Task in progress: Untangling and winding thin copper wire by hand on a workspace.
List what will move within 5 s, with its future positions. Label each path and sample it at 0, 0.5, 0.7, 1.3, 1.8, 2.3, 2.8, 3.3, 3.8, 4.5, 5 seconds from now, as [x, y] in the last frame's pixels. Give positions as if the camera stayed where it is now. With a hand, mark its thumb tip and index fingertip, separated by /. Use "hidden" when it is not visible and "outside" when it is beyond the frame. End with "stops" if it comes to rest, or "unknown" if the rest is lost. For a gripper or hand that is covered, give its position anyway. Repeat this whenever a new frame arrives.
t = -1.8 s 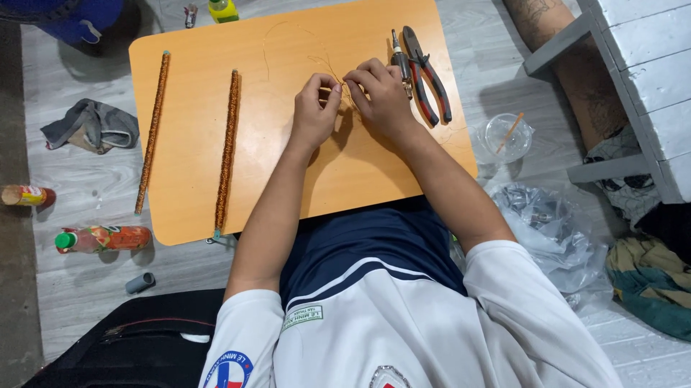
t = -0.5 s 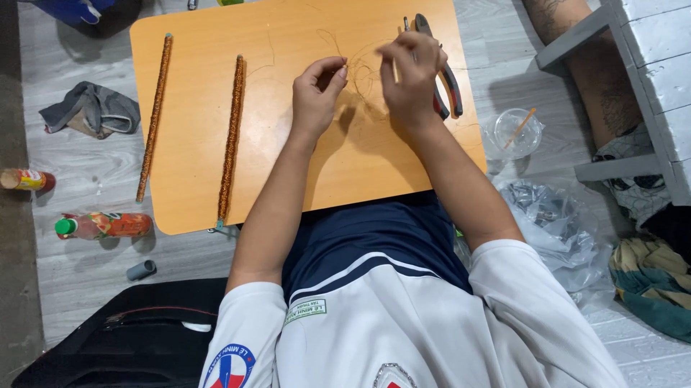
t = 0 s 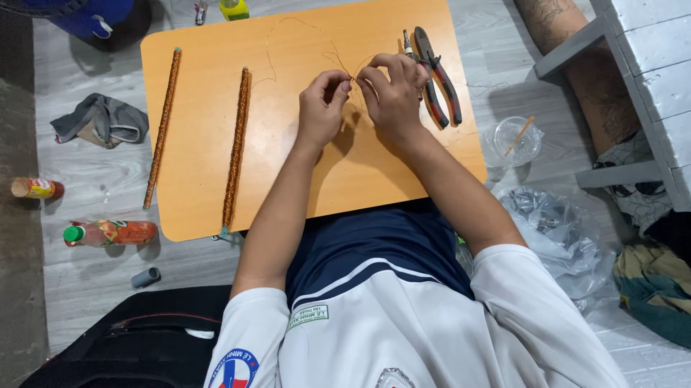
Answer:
left hand: [347, 83]/[350, 80] [343, 82]/[348, 85] [347, 83]/[351, 79] [349, 82]/[351, 78] [338, 74]/[345, 68] [337, 72]/[340, 60] [350, 82]/[349, 79] [349, 83]/[351, 77] [352, 85]/[354, 74] stops
right hand: [361, 75]/[360, 78] [371, 77]/[362, 85] [358, 80]/[365, 76] [359, 90]/[353, 82] [354, 84]/[348, 84] [360, 81]/[353, 83] [349, 89]/[354, 88] [357, 86]/[354, 90] stops

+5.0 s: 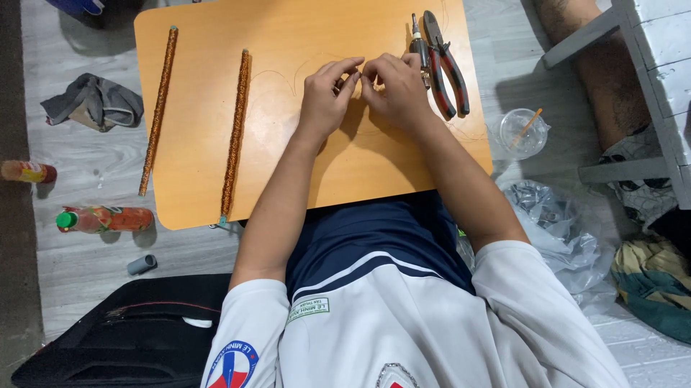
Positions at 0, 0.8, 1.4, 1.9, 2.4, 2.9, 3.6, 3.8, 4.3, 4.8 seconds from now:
tangle of thin copper wire: [361, 74] [361, 79] [358, 72] [352, 69] [366, 71] [363, 73] [366, 71] [359, 66] [364, 71] [368, 59]
left hand: [356, 75]/[362, 60] [355, 72]/[361, 57] [354, 73]/[360, 59] [339, 62]/[346, 44] [361, 75]/[364, 67] [359, 77]/[363, 67] [353, 78]/[360, 71] [355, 70]/[353, 72] [359, 74]/[353, 79] [351, 66]/[352, 67]
right hand: [364, 76]/[365, 78] [358, 87]/[360, 78] [362, 76]/[359, 73] [361, 74]/[360, 72] [367, 68]/[370, 71] [372, 69]/[365, 70] [389, 63]/[373, 69] [363, 70]/[364, 70] [369, 75]/[370, 73] [394, 44]/[392, 47]

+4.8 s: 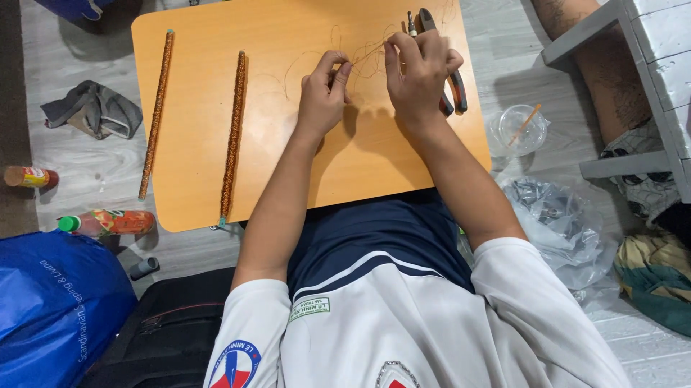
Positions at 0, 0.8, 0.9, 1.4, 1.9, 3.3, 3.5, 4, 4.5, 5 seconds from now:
tangle of thin copper wire: [365, 58] [367, 62] [371, 65] [373, 50] [368, 51] [368, 50] [367, 50] [369, 46] stops
left hand: [348, 65]/[348, 66] [334, 82]/[335, 80] [332, 82]/[336, 81] [347, 71]/[341, 75] [347, 67]/[350, 66] [352, 68]/[344, 60] [349, 66]/[341, 56] [355, 71]/[345, 62] [358, 75]/[351, 63] [357, 73]/[353, 65]
right hand: [390, 42]/[389, 45] [418, 38]/[435, 0] [433, 29]/outside [418, 34]/[422, 36] [373, 61]/[380, 62] [358, 69]/[359, 65] [357, 69]/[358, 64] [361, 67]/[362, 64] [364, 73]/[368, 74] [369, 68]/[372, 71]

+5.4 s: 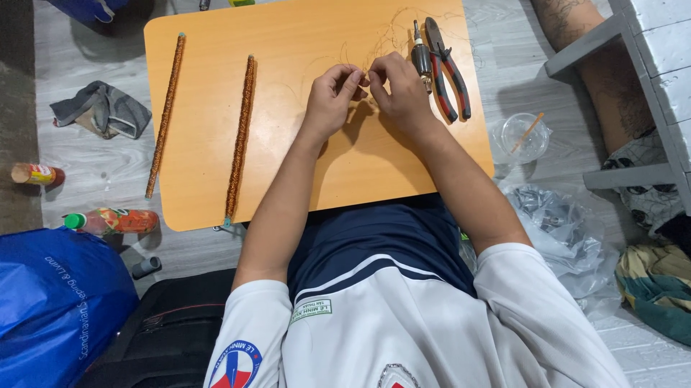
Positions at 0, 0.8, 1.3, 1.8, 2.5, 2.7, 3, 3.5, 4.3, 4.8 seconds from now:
left hand: [360, 73]/[365, 77] [360, 77]/[361, 77] [357, 79]/[361, 79] [361, 81]/[364, 77] [358, 83]/[361, 75] [358, 82]/[360, 73] [356, 84]/[358, 73] [346, 77]/[357, 66] [358, 78]/[354, 86] [359, 78]/[356, 77]
right hand: [372, 75]/[373, 76] [367, 77]/[366, 75] [365, 81]/[364, 82] [366, 82]/[364, 78] [365, 82]/[362, 79] [364, 81]/[361, 77] [362, 86]/[362, 84] [390, 70]/[389, 67] [381, 62]/[394, 66] [375, 64]/[379, 41]

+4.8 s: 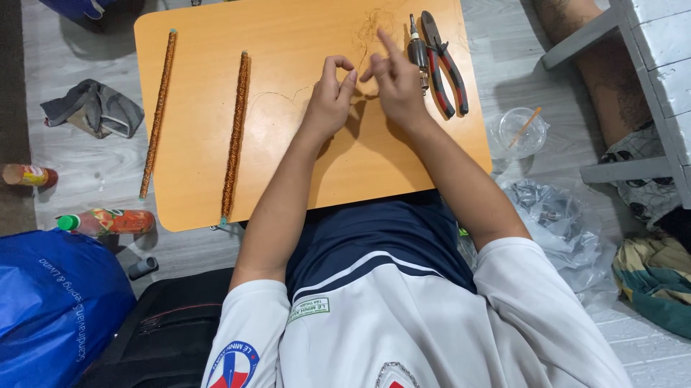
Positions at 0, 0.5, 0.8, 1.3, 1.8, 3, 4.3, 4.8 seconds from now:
left hand: [354, 73]/[351, 73] [358, 82]/[363, 70] [354, 77]/[359, 73] [358, 80]/[351, 66] [367, 86]/[369, 77] [359, 84]/[356, 85] [338, 67]/[339, 69] [352, 75]/[351, 79]
right hand: [370, 60]/[373, 36] [367, 65]/[367, 64] [370, 70]/[359, 54] [361, 74]/[358, 63] [369, 69]/[364, 69] [363, 80]/[365, 79] [403, 48]/[411, 50] [364, 71]/[366, 76]

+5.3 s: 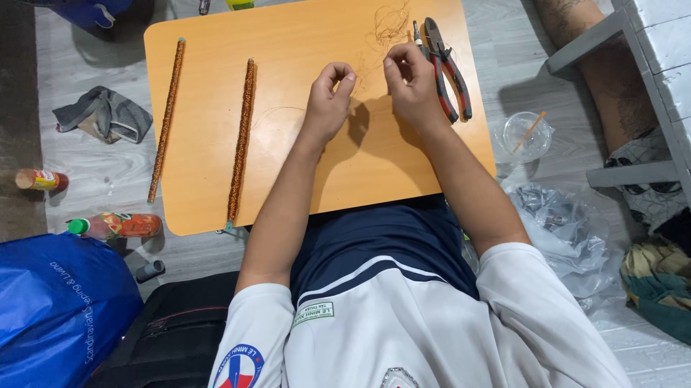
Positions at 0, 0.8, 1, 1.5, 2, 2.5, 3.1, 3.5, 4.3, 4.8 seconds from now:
tangle of thin copper wire: [388, 32] [398, 28] [394, 28] [375, 30] [382, 33] [376, 36] [369, 48] [367, 46] [358, 48] [377, 35]
thicker rod wound with copper wire: [241, 143] [241, 143] [241, 143] [241, 143] [241, 143] [241, 143] [241, 143] [241, 143] [241, 143] [255, 147]
left hand: [353, 75]/[354, 78] [362, 77]/[362, 79] [363, 64]/[359, 43] [369, 60]/[370, 61] [374, 61]/[376, 61] [375, 63]/[377, 65] [363, 78]/[361, 80] [347, 72]/[347, 73] [326, 64]/[327, 65] [301, 51]/[310, 53]
right hand: [386, 61]/[386, 66] [394, 41]/[390, 37] [391, 43]/[391, 46] [379, 55]/[379, 58] [382, 56]/[385, 60] [381, 58]/[385, 60] [373, 79]/[374, 78] [387, 68]/[387, 68] [396, 61]/[391, 61] [417, 37]/[417, 47]

